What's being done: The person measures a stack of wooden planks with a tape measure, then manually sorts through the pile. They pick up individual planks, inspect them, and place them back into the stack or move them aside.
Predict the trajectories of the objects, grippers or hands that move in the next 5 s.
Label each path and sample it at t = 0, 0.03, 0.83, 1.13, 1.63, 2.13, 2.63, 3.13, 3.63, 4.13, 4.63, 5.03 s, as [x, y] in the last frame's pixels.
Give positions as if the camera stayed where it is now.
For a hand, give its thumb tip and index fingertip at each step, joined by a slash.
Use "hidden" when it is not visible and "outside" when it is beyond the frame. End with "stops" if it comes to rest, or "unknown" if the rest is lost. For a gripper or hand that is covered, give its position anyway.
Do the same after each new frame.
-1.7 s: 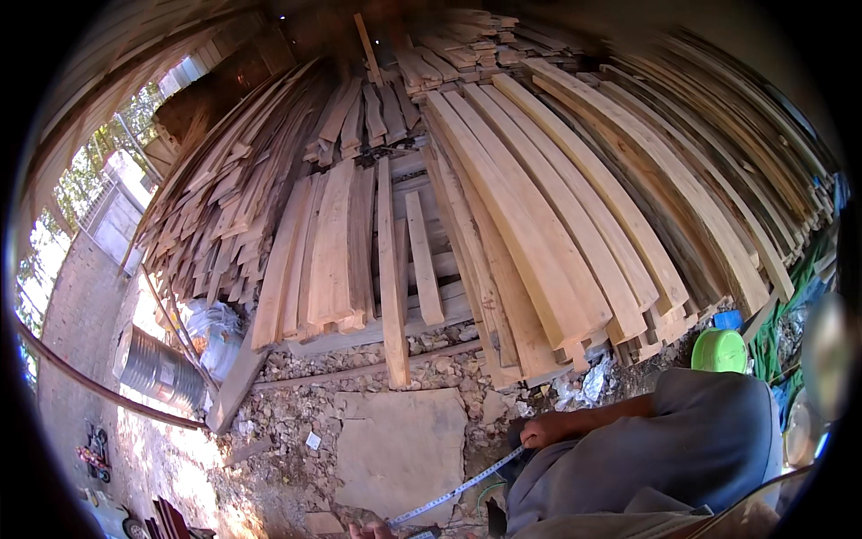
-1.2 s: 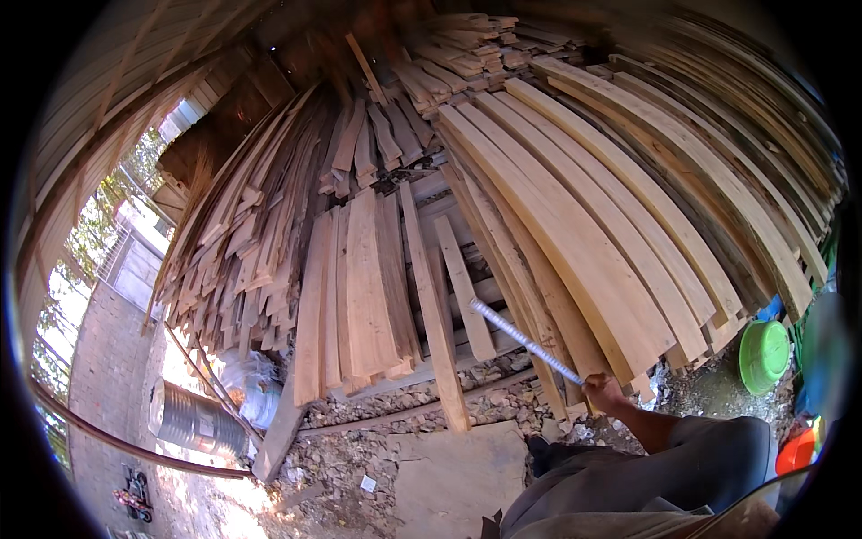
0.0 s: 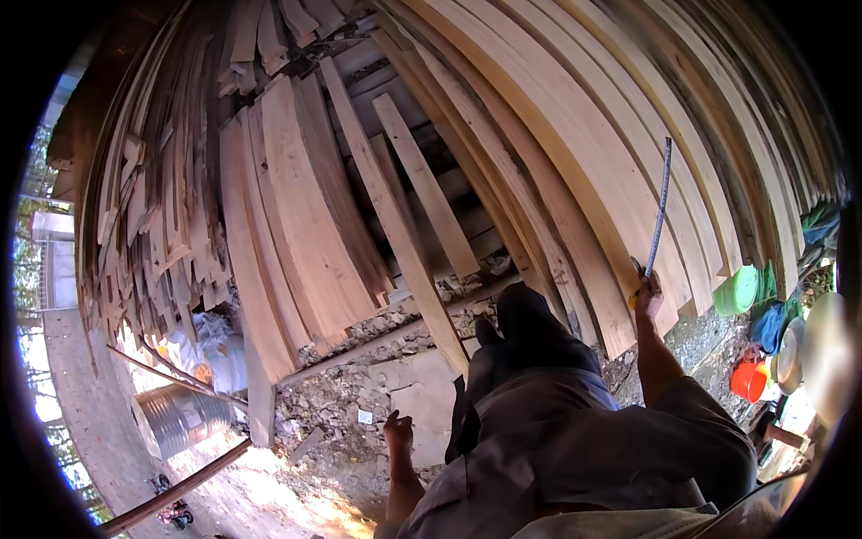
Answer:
yellow tape measure: [638, 296] [637, 298] [627, 259] [569, 152] [516, 87] outside [478, 40] [445, 28] [435, 6] outside outside outside
left hand: [408, 419]/[397, 411] [405, 415]/[395, 408] [342, 214]/[335, 211] [345, 255]/[336, 255] [373, 289]/[366, 289] [279, 146]/[279, 151] [320, 203]/[321, 213] [269, 123]/[268, 132] [298, 78]/[296, 84] [285, 45]/[284, 49] [271, 15]/[273, 18] outside
right hand: [645, 274]/[644, 268] [646, 275]/[644, 269] [628, 244]/[624, 246] [570, 133]/[570, 140] [505, 72]/[506, 79] outside [466, 34]/[464, 36] [436, 23]/[436, 24] [419, 6]/[420, 8] outside outside outside

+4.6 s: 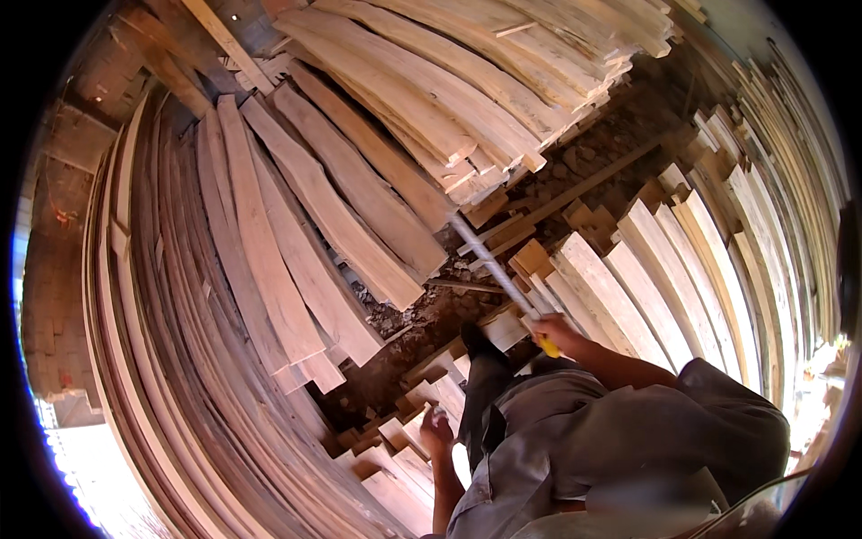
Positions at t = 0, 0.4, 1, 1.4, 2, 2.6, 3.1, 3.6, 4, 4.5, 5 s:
yellow tape measure: [548, 345] [476, 353] [429, 305] [412, 296] [366, 243] [356, 260] [366, 263] [375, 267] [372, 270] [369, 258] [357, 275]
pale wooden plank with a notched end: [428, 80] [428, 80] [428, 80] [428, 80] [428, 80] [416, 98] [401, 90] [415, 71] [437, 59] [450, 63] [467, 72]
left hand: [442, 415]/[436, 407] [439, 329]/[456, 331] [413, 288]/[427, 292] [392, 272]/[408, 279] [358, 223]/[370, 234] [352, 241]/[360, 258] [357, 242]/[368, 257] [367, 242]/[376, 254] [365, 247]/[374, 260] [362, 237]/[372, 250] [351, 256]/[356, 267]
right hand: [534, 331]/[537, 337] [449, 340]/[446, 342] [537, 272]/[530, 278] [542, 240]/[536, 246] [531, 183]/[531, 191] [510, 166]/[510, 174] [500, 170]/[499, 178] [534, 152]/[529, 157] [575, 116]/[576, 122] [577, 136]/[583, 139] [574, 144]/[597, 148]

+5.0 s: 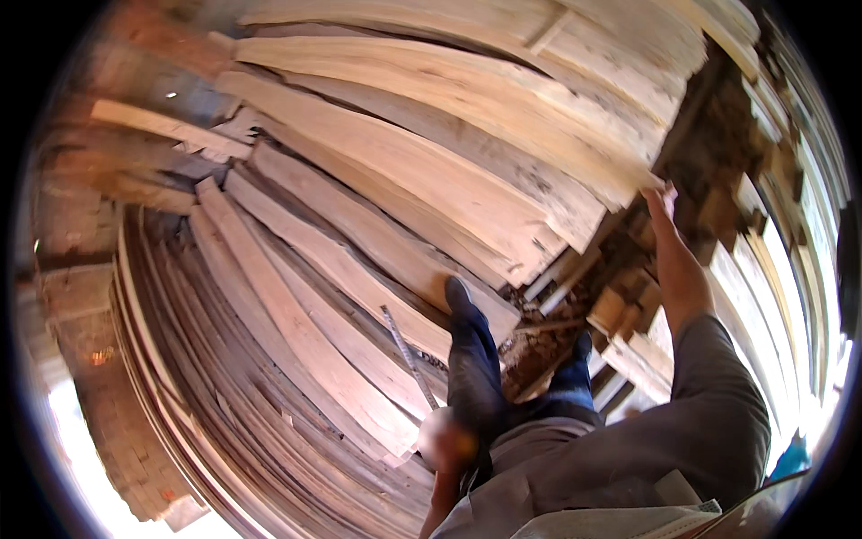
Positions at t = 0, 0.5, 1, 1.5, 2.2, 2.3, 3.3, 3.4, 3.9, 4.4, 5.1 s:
yellow tape measure: [461, 443] [461, 449] [460, 445] [456, 447] [471, 430] [469, 431] [491, 428] [491, 428] [492, 436] [490, 419] [471, 421]
pale wooden plank with a notched end: [471, 92] [450, 85] stops
smooth tapered wooden plank: [397, 159] [397, 159] [366, 160] [367, 169] [349, 153] [359, 143] [384, 142] [384, 142] [384, 142] [384, 142] [365, 155]
left hand: [447, 427]/[455, 431] [446, 429]/[456, 434] [442, 430]/[455, 434] [437, 428]/[452, 433] [452, 411]/[464, 414] [450, 412]/[462, 414] [469, 413]/[481, 415] [471, 412]/[484, 412] [471, 420]/[484, 420] [476, 405]/[483, 409] [455, 404]/[468, 408]
right hand: [641, 187]/[664, 181] [543, 232]/[541, 245] [530, 216]/[534, 223] [533, 232]/[527, 244] [543, 224]/[531, 234] [558, 206]/[547, 212] [571, 346]/[572, 347] [589, 320]/[590, 325] [609, 358]/[609, 362] [571, 270]/[578, 257] [512, 232]/[521, 219]

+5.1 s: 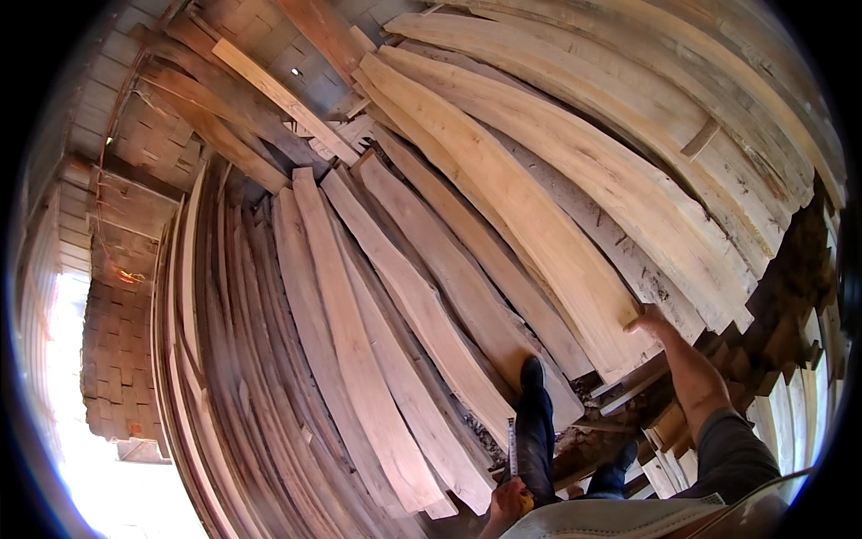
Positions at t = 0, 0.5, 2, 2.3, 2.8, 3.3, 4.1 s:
yellow tape measure: [524, 501] [534, 499] [582, 497] [606, 496] [678, 514] [663, 496] [672, 508]
smooth tapered wooden plank: [523, 205] [517, 199] [582, 267] stops
left hand: [516, 481]/[525, 488] [531, 477]/[535, 484] [572, 480]/[574, 482] [598, 482]/[598, 466] [565, 468]/[569, 447] unknown
right hand: [627, 329]/[636, 319] [624, 344]/[637, 323] [578, 491]/[570, 481] [592, 489]/[583, 483] [656, 491]/[656, 487] [659, 496]/[658, 496] [667, 504]/[666, 503]

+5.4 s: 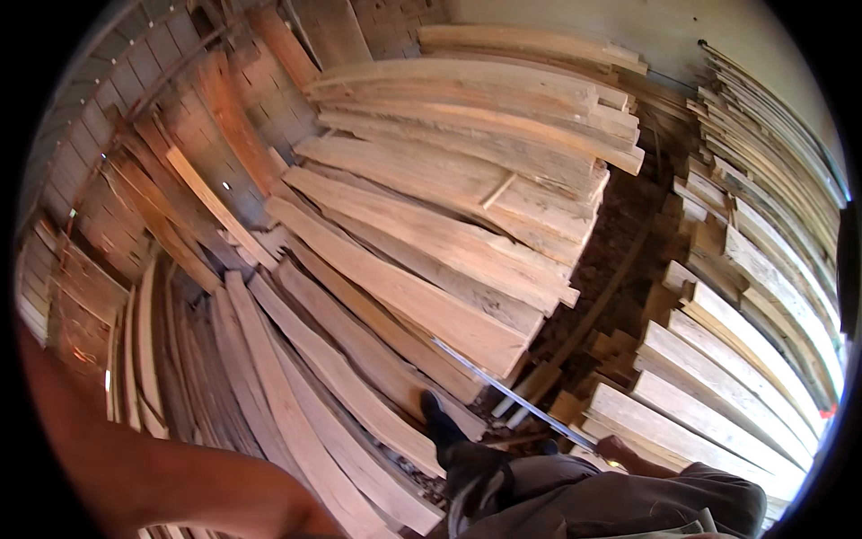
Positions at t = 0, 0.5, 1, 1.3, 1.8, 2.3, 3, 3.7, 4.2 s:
yellow tape measure: [613, 461] [608, 452] [588, 454] [562, 442] [538, 443] [601, 462] [592, 478] [526, 429] [517, 433]
right hand: [596, 454]/[597, 454] [595, 448]/[594, 448] [582, 452]/[576, 450] [549, 440]/[551, 439] [530, 450]/[530, 450] [593, 465]/[590, 464] [586, 469]/[589, 467] [516, 413]/[514, 414] [506, 428]/[502, 420]

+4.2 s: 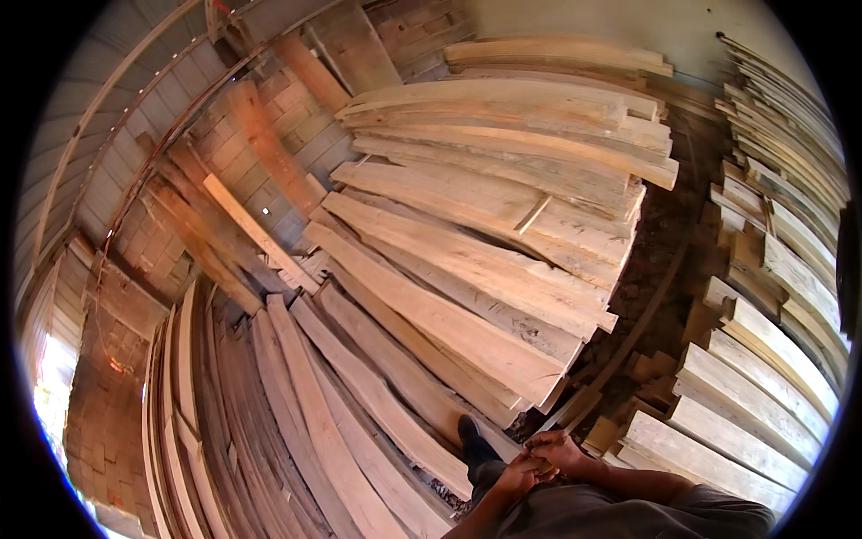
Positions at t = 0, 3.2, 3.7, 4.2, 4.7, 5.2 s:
yellow tape measure: [545, 465] [624, 448] [530, 449] [529, 490] [546, 460] [529, 385]
left hand: [544, 463]/[547, 451] [638, 455]/[647, 432] [536, 428]/[536, 424] [528, 473]/[526, 475] [551, 437]/[550, 441] [539, 368]/[537, 379]

